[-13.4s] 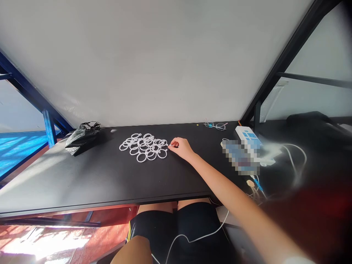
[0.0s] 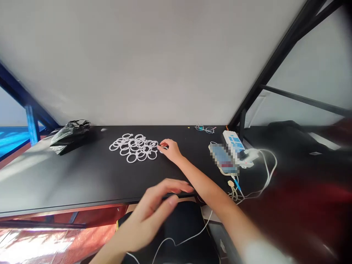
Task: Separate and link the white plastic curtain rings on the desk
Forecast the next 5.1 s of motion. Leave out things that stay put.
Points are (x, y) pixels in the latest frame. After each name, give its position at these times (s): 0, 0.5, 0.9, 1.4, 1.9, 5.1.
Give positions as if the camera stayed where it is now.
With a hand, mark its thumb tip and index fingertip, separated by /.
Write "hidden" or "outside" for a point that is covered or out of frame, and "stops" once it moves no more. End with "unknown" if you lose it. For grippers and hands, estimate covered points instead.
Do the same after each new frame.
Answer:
pile of white curtain rings: (134, 147) (138, 148) (143, 150) (156, 153) stops
left hand: (172, 204)/(183, 194) (135, 136)/(131, 132) (143, 142)/(142, 136) (162, 142)/(161, 139) (160, 140)/(161, 138) (123, 200)/(115, 215)
right hand: (157, 147)/(160, 147) (158, 149)/(159, 149) (158, 147)/(159, 147) (165, 141)/(165, 141) (168, 139)/(167, 140) (181, 170)/(178, 167)

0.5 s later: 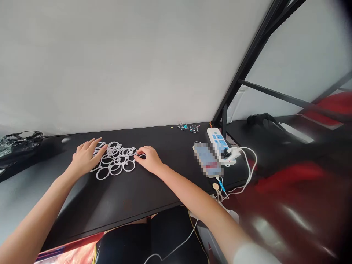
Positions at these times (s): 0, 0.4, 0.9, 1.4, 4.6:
pile of white curtain rings: (113, 158) (117, 160) (134, 162) (138, 162) (127, 169)
left hand: (105, 146)/(101, 140) (117, 151)/(116, 144) (140, 149)/(140, 144) (137, 147)/(139, 143) (86, 236)/(76, 258)
right hand: (135, 157)/(137, 157) (136, 155)/(137, 155) (144, 147)/(144, 147) (147, 144)/(146, 146) (158, 187)/(155, 181)

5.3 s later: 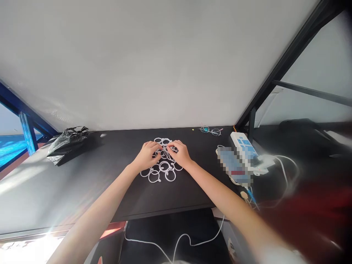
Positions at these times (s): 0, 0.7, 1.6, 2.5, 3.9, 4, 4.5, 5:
small bunch of white curtain rings: hidden hidden (157, 150) (162, 146) (156, 149) (159, 151) (157, 148) (167, 153)
left hand: (159, 153)/(164, 151) (162, 155)/(166, 155) (158, 147)/(155, 143) (163, 147)/(165, 140) (156, 138)/(157, 136) (158, 141)/(161, 138) (167, 150)/(157, 132) unknown
right hand: (169, 146)/(168, 148) (167, 152)/(166, 154) (169, 147)/(169, 143) (168, 149)/(166, 146) (173, 145)/(170, 146) (171, 147)/(167, 146) (170, 140)/(170, 140) (160, 160)/(159, 150)

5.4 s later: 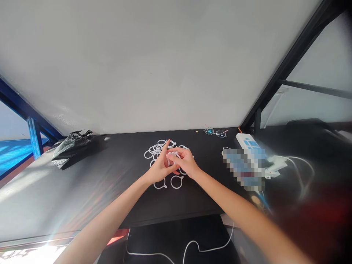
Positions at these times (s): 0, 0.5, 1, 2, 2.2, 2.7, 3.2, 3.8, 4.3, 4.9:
small bunch of white curtain rings: (173, 156) (170, 156) (173, 156) (168, 158) (169, 159) (169, 163) (173, 173) (170, 181) (142, 144) (108, 157)
left hand: (181, 167)/(174, 139) (174, 157)/(171, 140) (177, 164)/(170, 141) (168, 162)/(175, 147) (170, 167)/(172, 153) (171, 174)/(168, 173) (170, 175)/(169, 201) (166, 190)/(168, 202) (148, 147)/(147, 160) (111, 160)/(109, 160)
right hand: (167, 155)/(166, 152) (175, 150)/(169, 143) (166, 161)/(166, 153) (169, 169)/(170, 162) (168, 170)/(172, 165) (170, 170)/(173, 172) (178, 170)/(175, 182) (176, 156)/(187, 190) (175, 146)/(172, 147) (188, 152)/(188, 151)

